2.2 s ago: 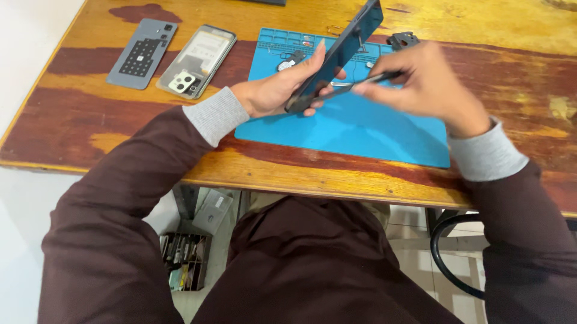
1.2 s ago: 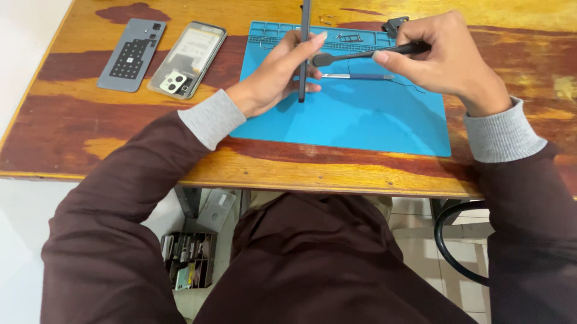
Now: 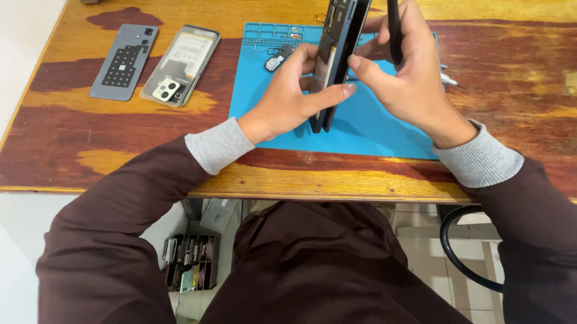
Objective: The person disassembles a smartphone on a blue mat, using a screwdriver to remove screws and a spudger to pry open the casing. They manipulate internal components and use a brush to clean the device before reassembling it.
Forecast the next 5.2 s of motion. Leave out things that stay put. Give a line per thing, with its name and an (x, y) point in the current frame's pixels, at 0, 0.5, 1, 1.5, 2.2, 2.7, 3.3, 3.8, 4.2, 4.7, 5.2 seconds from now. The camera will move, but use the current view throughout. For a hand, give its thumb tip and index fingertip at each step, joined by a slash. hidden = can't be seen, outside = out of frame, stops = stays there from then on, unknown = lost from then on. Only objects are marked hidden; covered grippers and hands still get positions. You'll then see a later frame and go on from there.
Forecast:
dark opened smartphone: (339, 59) (315, 49) (312, 49) (309, 52) (306, 53) (300, 52) (286, 48) stops
black cleaning brush: (394, 22) (392, 3) (385, 8) (379, 36) (375, 41) (364, 59) (352, 75) (346, 86) (352, 83) (351, 84) (346, 87)
left hand: (345, 93)/(332, 59) (328, 69)/(317, 47) (324, 64)/(317, 46) (321, 66)/(315, 48) (305, 40)/(315, 54) (291, 24)/(314, 30) (295, 17)/(299, 46) (281, 8)/(296, 48) (279, 7)/(305, 54) (273, 4)/(304, 54) (273, 3)/(301, 51)
right hand: (356, 58)/(384, 42) (409, 1)/(422, 39) (403, 14)/(414, 43) (407, 23)/(424, 52) (392, 34)/(413, 62) (381, 57)/(406, 75) (367, 77)/(395, 88) (358, 87)/(374, 83) (364, 88)/(378, 77) (362, 89)/(375, 77) (359, 91)/(372, 78)

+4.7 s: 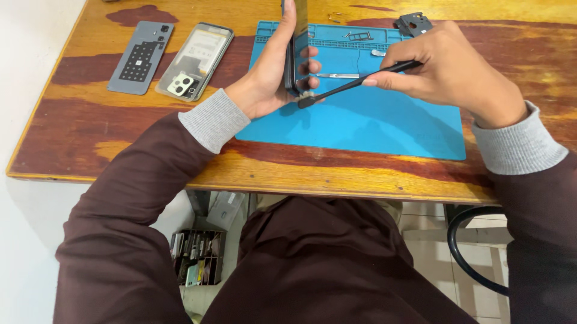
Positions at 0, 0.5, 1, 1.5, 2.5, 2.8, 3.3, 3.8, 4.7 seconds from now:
dark opened smartphone: (298, 43) (294, 44) (298, 45) (303, 47) (316, 53) (316, 52) (316, 52) (323, 53) (326, 59)
black cleaning brush: (361, 82) (355, 85) (364, 83) (399, 26) (308, 63) (313, 50) (341, 34) (339, 34) (398, 14)
left hand: (284, 1)/(314, 51) (284, 1)/(310, 49) outside/(318, 41) (290, 19)/(306, 29) (334, 49)/(331, 48) (320, 34)/(345, 53) (329, 49)/(328, 40) (334, 55)/(331, 43) (341, 67)/(340, 57)
right hand: (372, 87)/(385, 75) (368, 88)/(382, 76) (374, 84)/(392, 70) (407, 30)/(429, 35) (317, 119)/(341, 85) (322, 111)/(339, 70) (340, 90)/(367, 71) (357, 65)/(378, 69) (407, 21)/(423, 34)

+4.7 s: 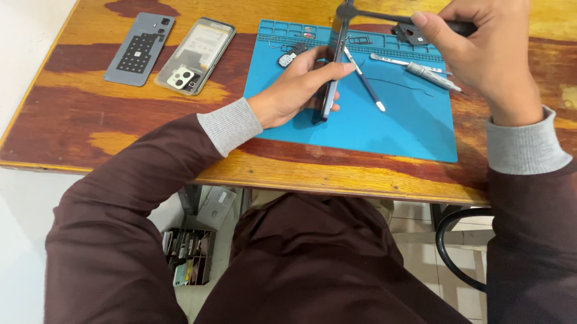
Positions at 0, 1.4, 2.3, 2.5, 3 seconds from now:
black cleaning brush: (408, 20) (416, 33) stops
left hand: (349, 69)/(347, 59) (353, 70)/(349, 62) (353, 69)/(349, 59) (354, 66)/(349, 58) (357, 79)/(347, 58)
right hand: (416, 27)/(430, 40) (428, 27)/(437, 40) (429, 30)/(441, 45) (428, 28)/(442, 49) (429, 25)/(442, 41)

